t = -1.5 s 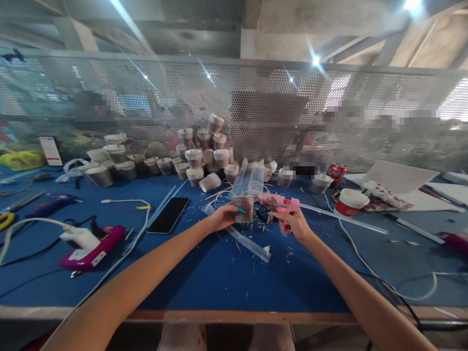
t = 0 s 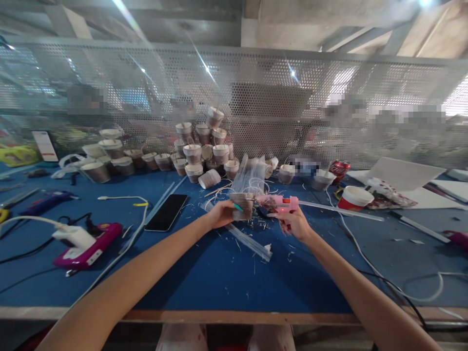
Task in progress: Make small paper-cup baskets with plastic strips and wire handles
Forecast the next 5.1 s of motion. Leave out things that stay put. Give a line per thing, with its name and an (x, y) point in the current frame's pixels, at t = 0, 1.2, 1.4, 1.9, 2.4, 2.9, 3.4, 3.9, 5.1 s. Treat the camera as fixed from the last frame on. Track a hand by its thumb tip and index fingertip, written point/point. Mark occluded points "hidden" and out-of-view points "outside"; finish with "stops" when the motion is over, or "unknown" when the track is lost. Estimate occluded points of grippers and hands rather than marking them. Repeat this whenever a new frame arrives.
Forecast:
pink hot glue gun: (282, 205) (283, 205) (284, 205) (282, 205) (285, 204) (281, 207) (281, 209) stops
left hand: (234, 207)/(247, 200) (234, 208)/(250, 202) (233, 208)/(250, 202) (232, 207)/(249, 201) (232, 208)/(251, 203) (232, 209)/(251, 203) (232, 208)/(252, 204) stops

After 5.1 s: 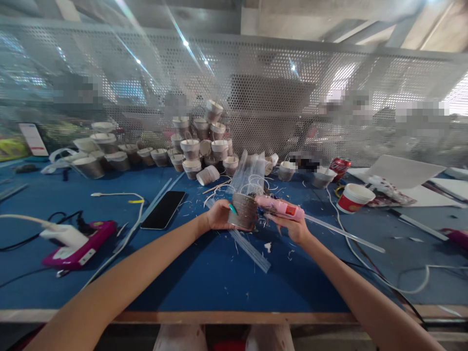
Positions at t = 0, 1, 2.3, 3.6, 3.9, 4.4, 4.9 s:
twine-wrapped paper cup: (245, 212) (244, 209) (244, 209) (206, 168) (241, 200) (246, 201) (246, 201)
pink hot glue gun: (283, 210) (279, 216) (294, 193) hidden hidden (318, 214) (318, 214)
translucent ribbon strip: (245, 245) (245, 245) (245, 245) (277, 211) (282, 183) (276, 201) (288, 204)
left hand: (230, 209)/(251, 206) (232, 207)/(251, 208) (231, 210)/(252, 205) (209, 173)/(205, 165) (241, 208)/(241, 189) (233, 195)/(234, 172) (254, 209)/(256, 199)
right hand: (270, 217)/(269, 210) (268, 220)/(265, 216) (290, 196)/(293, 198) (258, 181)/(255, 184) (278, 179)/(275, 174) (260, 203)/(266, 189) (259, 207)/(268, 197)

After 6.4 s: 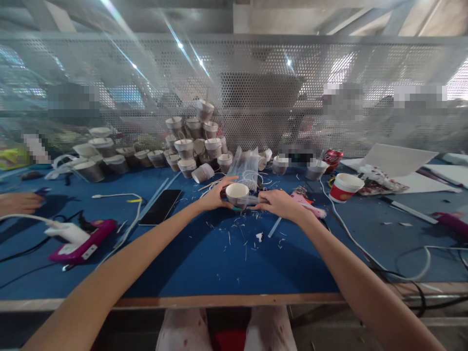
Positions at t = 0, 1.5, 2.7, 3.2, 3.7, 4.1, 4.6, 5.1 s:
left hand: (235, 208)/(239, 180) (241, 197)/(238, 198) (244, 209)/(240, 196) (241, 205)/(239, 195) (242, 205)/(242, 197) (240, 209)/(244, 187) (242, 203)/(243, 197) (242, 202)/(241, 198)
right hand: (257, 204)/(263, 206) (257, 203)/(261, 209) (255, 201)/(254, 204) (252, 210)/(257, 202) (252, 198)/(257, 206) (250, 200)/(256, 208) (251, 201)/(255, 207) (252, 201)/(258, 203)

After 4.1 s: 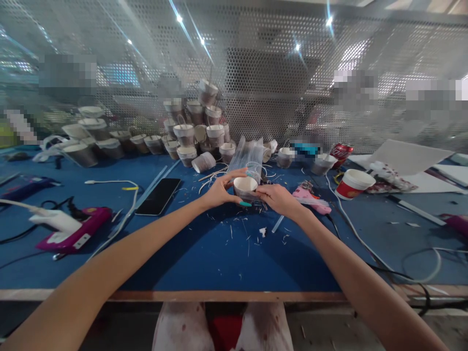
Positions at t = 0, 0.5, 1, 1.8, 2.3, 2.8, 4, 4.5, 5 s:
twine-wrapped paper cup: (246, 190) (247, 191) (247, 191) (248, 192) (248, 192) (249, 195) (248, 198) (250, 201) (249, 204)
left hand: (243, 202)/(249, 178) (246, 196)/(248, 190) (246, 195)/(244, 191) unknown
right hand: (254, 193)/(260, 202) (256, 194)/(259, 201) (256, 194)/(262, 197) (258, 193)/(262, 196) (257, 194)/(262, 196) (260, 193)/(267, 200) (261, 192)/(268, 200) (261, 189)/(266, 197) (265, 186)/(265, 186)

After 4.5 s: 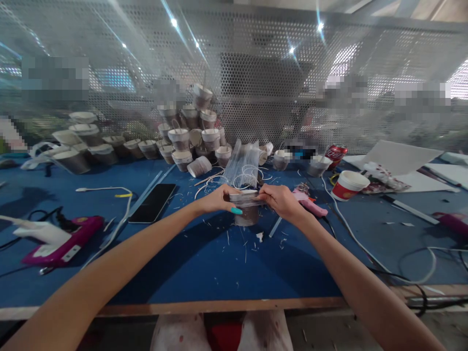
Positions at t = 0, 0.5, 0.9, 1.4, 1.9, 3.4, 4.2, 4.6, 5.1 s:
twine-wrapped paper cup: (246, 207) (245, 209) (238, 208) (242, 194) (242, 187) (242, 185) (243, 189) (242, 192) (243, 195)
translucent ribbon strip: (247, 199) (249, 195) (243, 196) (246, 187) (245, 186) (250, 180) (251, 182) (248, 185) (248, 187)
left hand: (241, 214)/(245, 210) (237, 202)/(231, 207) (222, 193)/(240, 199) (229, 181)/(243, 174) (250, 204)/(252, 188) (248, 197)/(250, 182) (241, 202)/(251, 187) (234, 205)/(252, 198) (233, 203)/(255, 200)
right hand: (257, 194)/(263, 202) (260, 192)/(261, 191) (257, 198)/(252, 195) (253, 192)/(257, 196) (257, 190)/(256, 180) (270, 181)/(270, 185) (265, 184)/(272, 190) (261, 187)/(270, 187) (258, 192)/(258, 188)

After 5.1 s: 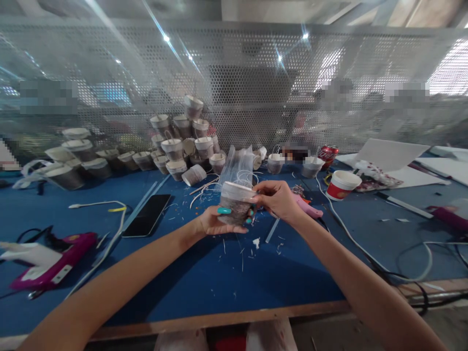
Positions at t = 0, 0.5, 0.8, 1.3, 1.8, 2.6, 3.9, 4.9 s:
twine-wrapped paper cup: (236, 203) (243, 196) (239, 193) (235, 194) (234, 195) (231, 201) (230, 205) (245, 210)
translucent ribbon strip: (241, 194) (245, 192) (244, 188) (242, 185) (240, 185) (235, 191) (233, 196) (244, 207)
left hand: (226, 211)/(249, 206) (248, 215)/(253, 196) (239, 210)/(247, 195) (230, 209)/(245, 201) (225, 209)/(246, 199) (222, 214)/(243, 210) (224, 206)/(246, 220) (240, 221)/(241, 218)
right hand: (250, 199)/(251, 195) (252, 194)/(254, 183) (256, 187)/(258, 180) (258, 183)/(263, 179) (255, 185)/(264, 193) (246, 192)/(259, 199) (245, 197)/(238, 195) (241, 210)/(245, 190)

